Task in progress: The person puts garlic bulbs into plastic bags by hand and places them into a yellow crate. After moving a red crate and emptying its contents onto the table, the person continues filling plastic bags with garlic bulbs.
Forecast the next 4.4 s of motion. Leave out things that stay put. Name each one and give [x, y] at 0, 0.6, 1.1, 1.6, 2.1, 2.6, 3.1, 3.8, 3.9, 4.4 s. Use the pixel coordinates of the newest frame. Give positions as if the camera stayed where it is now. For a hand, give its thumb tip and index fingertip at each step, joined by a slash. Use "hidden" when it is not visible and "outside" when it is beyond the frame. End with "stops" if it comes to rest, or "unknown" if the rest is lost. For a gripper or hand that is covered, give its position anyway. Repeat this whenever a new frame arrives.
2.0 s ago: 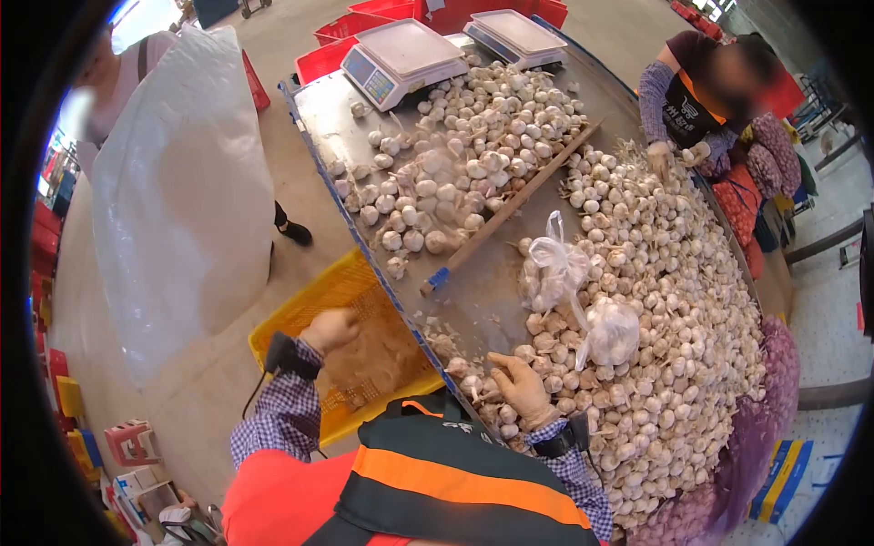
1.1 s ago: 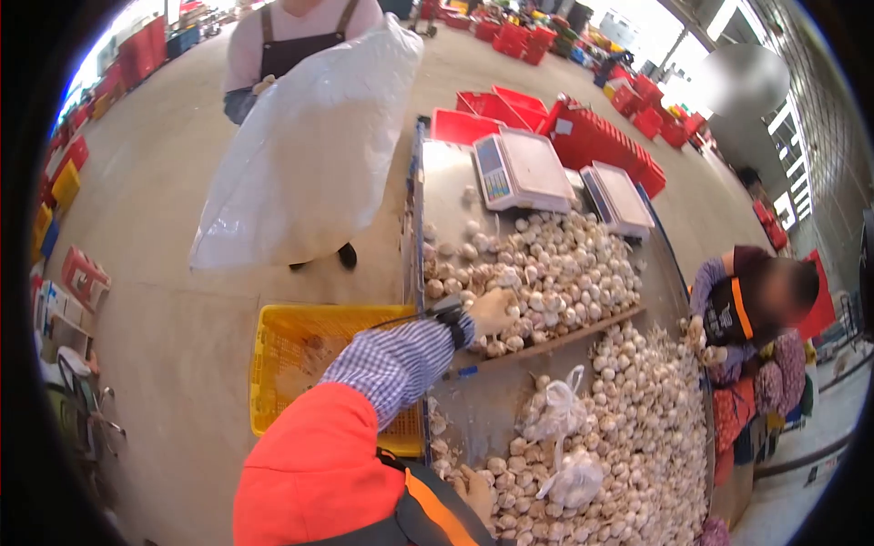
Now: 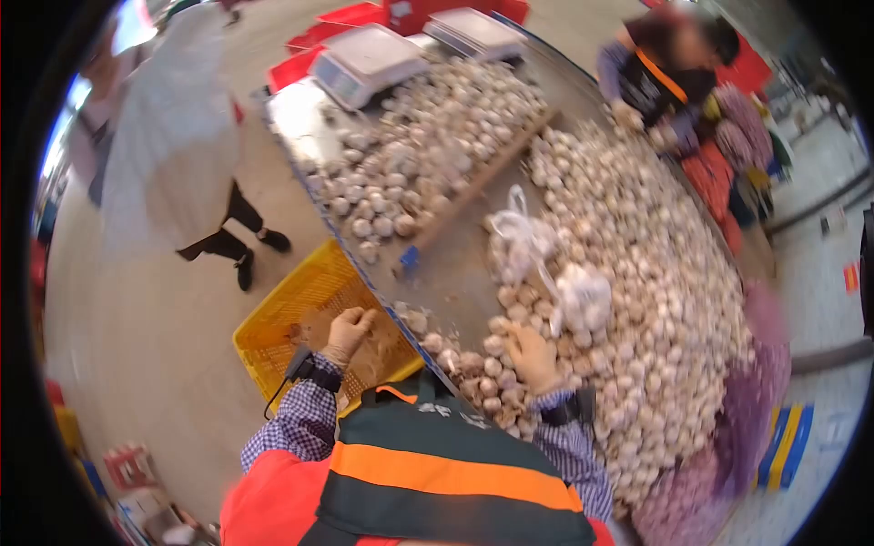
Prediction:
clear plastic garlic bag: [520, 243] [518, 241] [465, 299] [457, 297] [464, 290] [474, 301] [476, 300] [467, 292] stops
left hand: [372, 313]/[370, 321] [373, 301]/[371, 302] [457, 307]/[442, 267] [473, 309]/[463, 284] [480, 326]/[473, 318] [465, 289]/[464, 286] [431, 266]/[430, 261] [455, 312]/[466, 290] [452, 313]/[464, 292] [433, 261]/[461, 277]
right hand: [505, 338]/[504, 326] [504, 278]/[521, 258] [485, 272]/[482, 275] [483, 300]/[487, 300] [487, 292]/[486, 295] [485, 303]/[485, 306] [533, 307]/[529, 314] [478, 326]/[480, 296] [473, 329]/[478, 297] [456, 311]/[464, 297]

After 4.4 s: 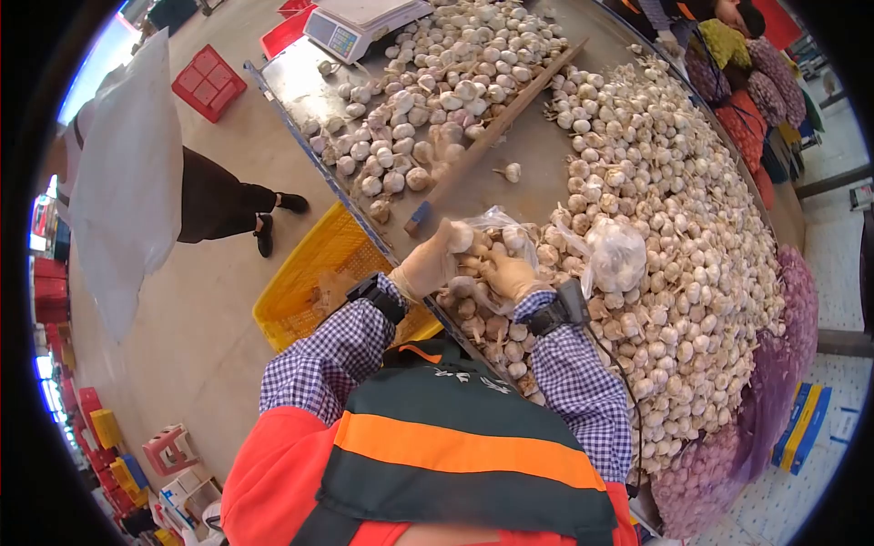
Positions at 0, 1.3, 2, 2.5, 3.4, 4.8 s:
clear plastic garlic bag: [489, 253] [498, 258] [485, 249] [474, 258] [464, 277] [454, 265]
left hand: [447, 221]/[480, 236] [482, 225]/[490, 219] [479, 282]/[482, 267] [483, 282]/[487, 261] [483, 278]/[482, 258] [396, 101]/[438, 103]
right hand: [478, 271]/[487, 254] [471, 297]/[479, 281] [504, 254]/[506, 246] [489, 266]/[490, 233] [475, 267]/[480, 248] [447, 168]/[466, 122]

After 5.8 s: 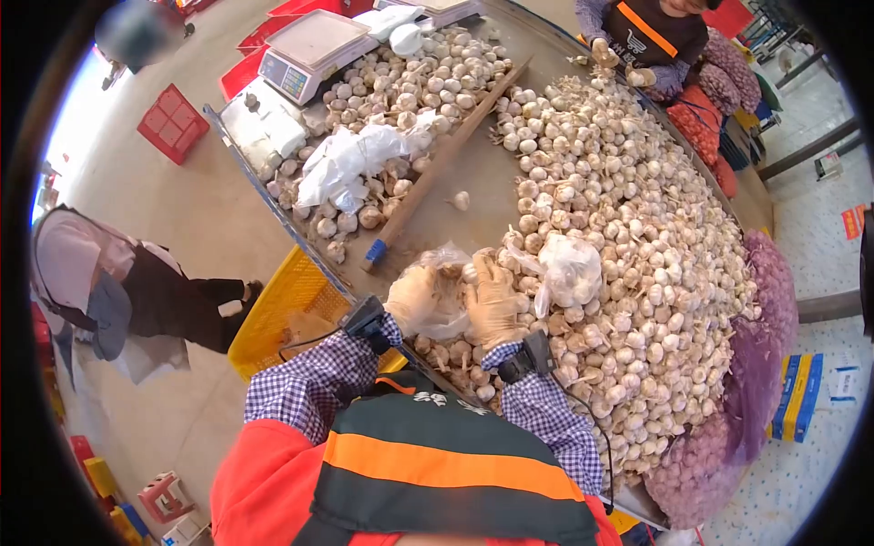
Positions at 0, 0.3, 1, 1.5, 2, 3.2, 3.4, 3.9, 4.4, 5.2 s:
clear plastic garlic bag: [444, 289] [447, 283] [448, 265] [451, 293] [469, 302] [415, 336] [321, 344] [305, 328] stops
clear plastic garlic bag with label: [569, 270] [569, 270] [569, 270] [569, 270] [569, 270] [569, 270] [569, 270] [553, 271] [462, 298] [452, 285]
left hand: [440, 291]/[437, 278] [442, 270]/[453, 248] [425, 216]/[442, 224] [393, 144]/[424, 146] [460, 266]/[484, 274] [411, 329]/[421, 312] [306, 332]/[308, 326] [373, 307]/[364, 286] [444, 273]/[430, 255] [431, 265]/[444, 266]
right hand: [468, 287]/[477, 259] [476, 293]/[469, 271] [476, 283]/[478, 264] [484, 302]/[504, 271] [472, 311]/[491, 278] [468, 334]/[467, 315] [518, 308]/[529, 289] [565, 278]/[563, 267] [493, 284]/[490, 278] [482, 283]/[484, 283]

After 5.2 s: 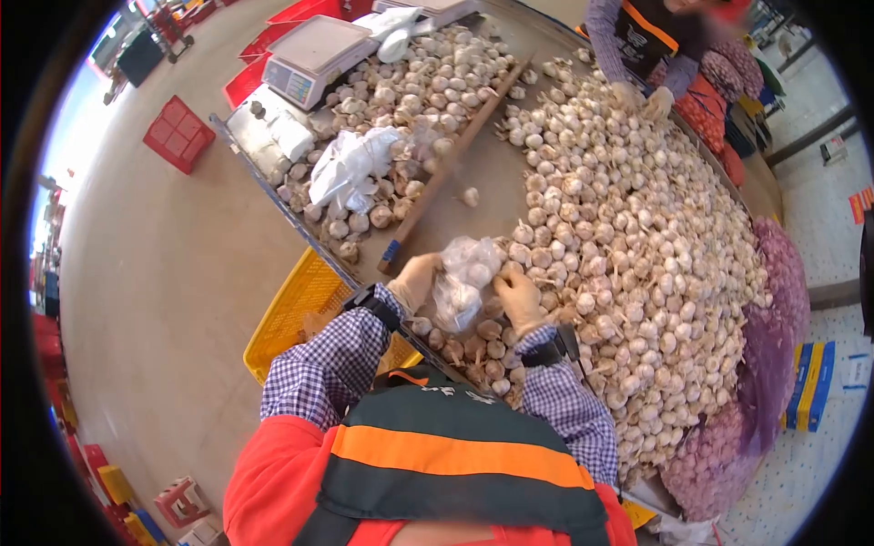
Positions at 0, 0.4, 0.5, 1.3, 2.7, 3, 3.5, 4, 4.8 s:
clear plastic garlic bag with label: [464, 280] [468, 285] [468, 282] [461, 297] [475, 289] [474, 287] stops
left hand: [443, 261]/[456, 262] [454, 256]/[455, 257] [463, 256]/[455, 245] [446, 259]/[450, 256] [453, 309]/[454, 285] [452, 316]/[454, 290] [468, 298]/[476, 294] [457, 284]/[469, 290] [396, 170]/[415, 166]
right hand: [493, 278]/[495, 277] [484, 277]/[508, 269] [482, 280]/[498, 279] [474, 307]/[488, 311] [480, 310]/[492, 290] [479, 309]/[482, 290] [472, 314]/[471, 287] [468, 314]/[467, 288] [464, 182]/[467, 176]

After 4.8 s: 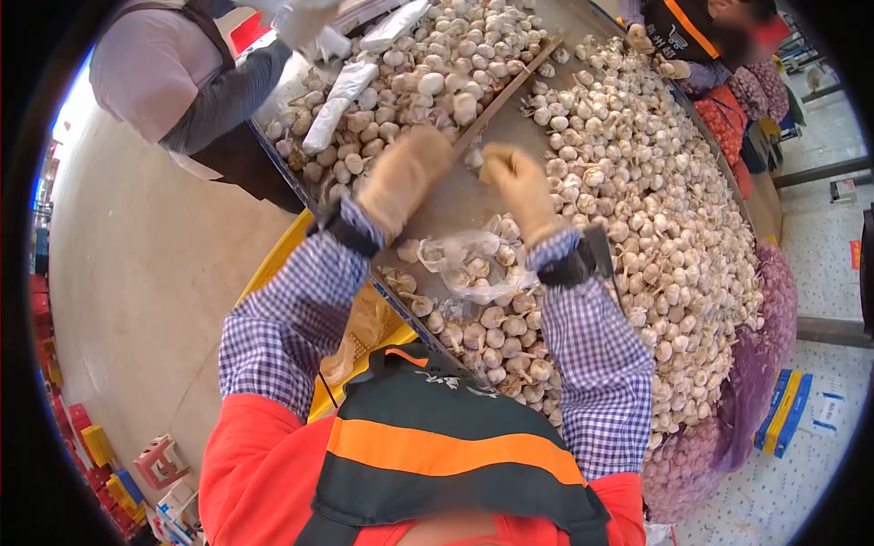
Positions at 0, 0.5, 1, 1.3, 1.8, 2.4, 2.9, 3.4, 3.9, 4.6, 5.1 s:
clear plastic garlic bag with label: [475, 265] [478, 267] [475, 264] [470, 270] [462, 271] [462, 271] [473, 279] [475, 272] [473, 271] [477, 294] [501, 290]
white garlic bulb: hidden hidden [450, 252] [458, 259] [435, 218] hidden hidden hidden hidden hidden hidden
white garlic bulb: hidden hidden hidden hidden hidden hidden hidden hidden [450, 263] [409, 152] hidden
left hand: [418, 139]/[439, 135] [456, 275]/[466, 245] [451, 271]/[462, 242] [463, 265]/[467, 247] [435, 238]/[432, 199] [453, 194]/[463, 194] [459, 309]/[456, 291] [445, 301]/[460, 276] [448, 280]/[462, 251] [423, 181]/[434, 168] [487, 270]/[498, 254]
right hand: [492, 162]/[494, 154] [467, 311]/[478, 265] [453, 299]/[466, 259] [460, 306]/[477, 256] [483, 295]/[488, 263] [473, 228]/[474, 216] [501, 261]/[503, 259] [471, 271]/[484, 238] [510, 250]/[511, 226] [488, 305]/[489, 289] [497, 289]/[522, 275]

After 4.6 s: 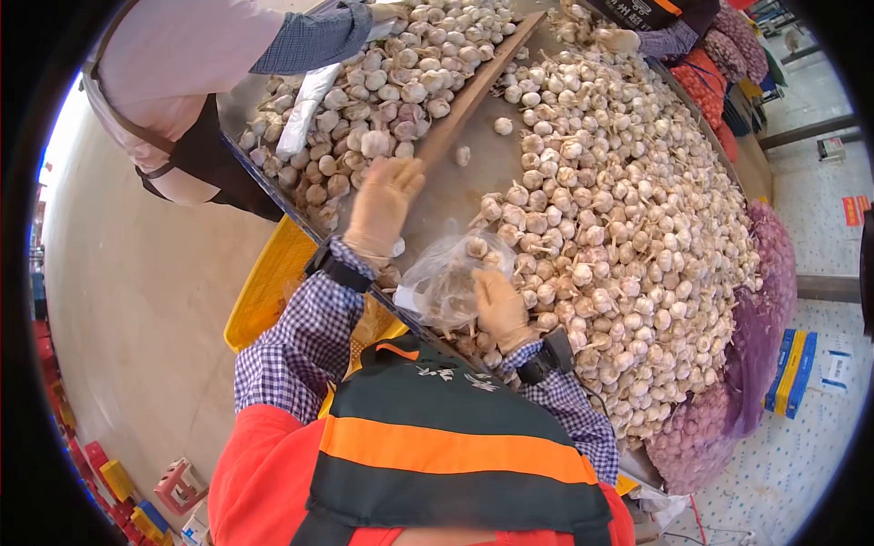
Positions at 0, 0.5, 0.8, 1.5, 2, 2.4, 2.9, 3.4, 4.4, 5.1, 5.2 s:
clear plastic garlic bag with label: [455, 277] [476, 270] [478, 221] [478, 221] [478, 221] [478, 218] [454, 248] [463, 243] [283, 349] [296, 317] [297, 319]
white garlic bulb: hidden [482, 245] [456, 237] [456, 247] [462, 259] hidden hidden hidden hidden hidden hidden
white garlic bulb: hidden [498, 259] [498, 253] [508, 266] [503, 273] [489, 311] hidden hidden hidden hidden hidden
left hand: [392, 170]/[403, 156] [471, 254]/[480, 236] [462, 256]/[466, 234] [459, 248]/[476, 247] [470, 264]/[477, 254] [459, 256]/[467, 243] [443, 297]/[441, 286] [446, 276]/[463, 259] [363, 344]/[361, 307] [326, 326]/[303, 303] [326, 322]/[307, 305]
right hand: [475, 289]/[474, 272] [483, 272]/[507, 255] [489, 255]/[505, 242] [512, 266]/[515, 258] [516, 271]/[502, 255] [480, 305]/[474, 290] [490, 187]/[482, 167] [472, 270]/[485, 232] [394, 323]/[383, 309] [379, 380]/[373, 362] [381, 379]/[376, 363]

